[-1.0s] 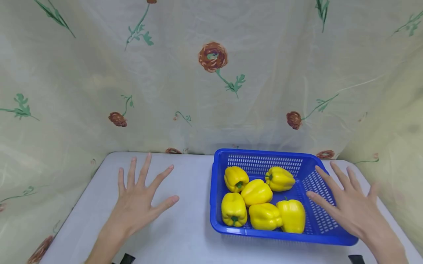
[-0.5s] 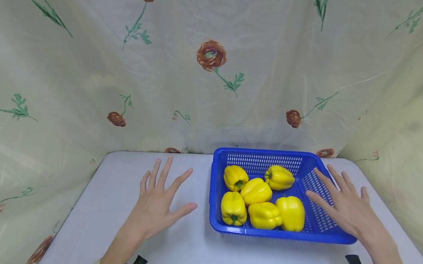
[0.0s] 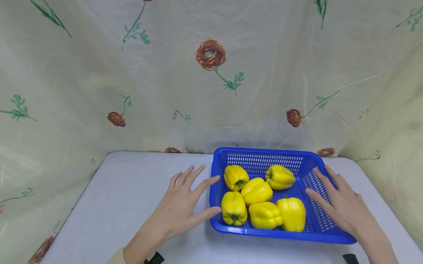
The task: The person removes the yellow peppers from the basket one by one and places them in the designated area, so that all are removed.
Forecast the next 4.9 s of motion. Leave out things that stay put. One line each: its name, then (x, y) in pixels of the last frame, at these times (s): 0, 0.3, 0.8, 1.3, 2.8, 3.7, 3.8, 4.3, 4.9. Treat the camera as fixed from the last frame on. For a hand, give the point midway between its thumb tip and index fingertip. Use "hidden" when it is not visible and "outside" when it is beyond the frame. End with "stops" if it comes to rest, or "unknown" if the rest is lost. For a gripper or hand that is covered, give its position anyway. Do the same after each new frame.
yellow bell pepper: (234, 209) (234, 209) (234, 209) (236, 210) (241, 202) (237, 184) (237, 183) (226, 177) (218, 175)
left hand: (224, 188) (236, 193) (242, 197) (245, 206) (248, 199) (243, 183) (243, 181) (236, 178) (229, 175)
right hand: (309, 176) (306, 176) (305, 178) (305, 179) (305, 182) (306, 186) stops

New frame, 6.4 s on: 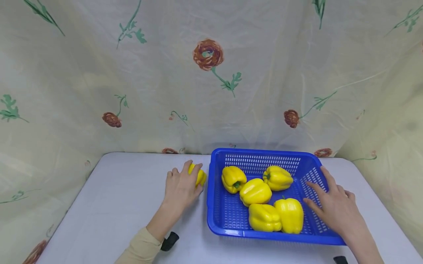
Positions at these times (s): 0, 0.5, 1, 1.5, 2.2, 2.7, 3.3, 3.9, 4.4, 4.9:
left hand: (207, 171) (209, 169) (208, 175) (210, 173) (210, 173) (210, 168) (226, 168) (247, 184) (251, 190) (255, 184)

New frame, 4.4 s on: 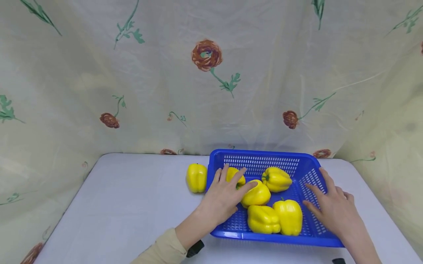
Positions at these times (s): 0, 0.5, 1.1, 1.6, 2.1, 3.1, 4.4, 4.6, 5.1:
yellow bell pepper: (254, 194) (254, 194) (254, 194) (255, 194) (253, 194) (246, 182) (225, 168) (219, 165) (202, 162)
left hand: (249, 191) (254, 185) (258, 187) (258, 186) (256, 185) (250, 178) (231, 166) (227, 164) (212, 161)

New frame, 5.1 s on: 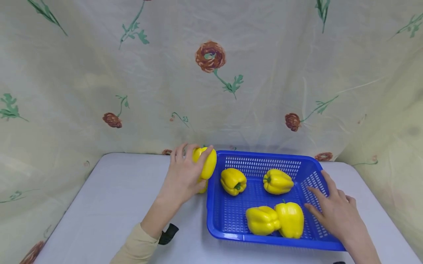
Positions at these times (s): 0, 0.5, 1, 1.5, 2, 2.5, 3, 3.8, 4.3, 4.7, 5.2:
yellow bell pepper: (204, 163) (182, 162) (174, 166) (176, 177) (177, 180) stops
left hand: (214, 162) (194, 162) (185, 165) (187, 173) (188, 177) (189, 178) (189, 178) (189, 179) (197, 174) (210, 171) (226, 173)

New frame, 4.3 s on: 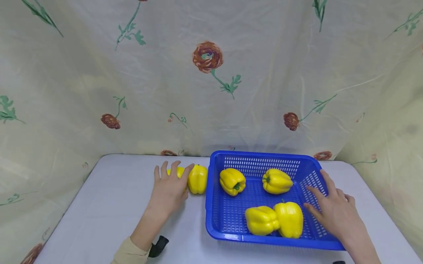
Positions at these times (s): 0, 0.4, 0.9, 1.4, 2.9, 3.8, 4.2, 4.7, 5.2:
yellow bell pepper: (232, 182) (232, 182) (232, 182) (232, 182) (234, 187) (236, 190) (236, 189) (233, 184) (228, 178)
left hand: (196, 175) (209, 172) (225, 173) (238, 176) (244, 185) (243, 189) (242, 190) (241, 184) (237, 178)

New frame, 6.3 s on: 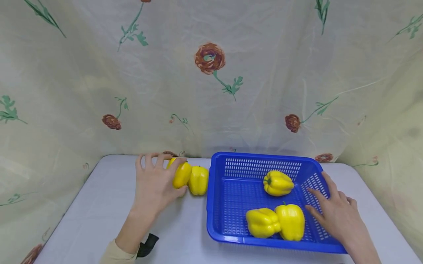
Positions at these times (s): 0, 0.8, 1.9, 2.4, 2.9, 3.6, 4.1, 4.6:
yellow bell pepper: (179, 172) (154, 176) (155, 182) stops
left hand: (192, 170) (167, 171) (168, 178) (163, 181) (165, 179) (167, 178) (177, 175) (199, 175)

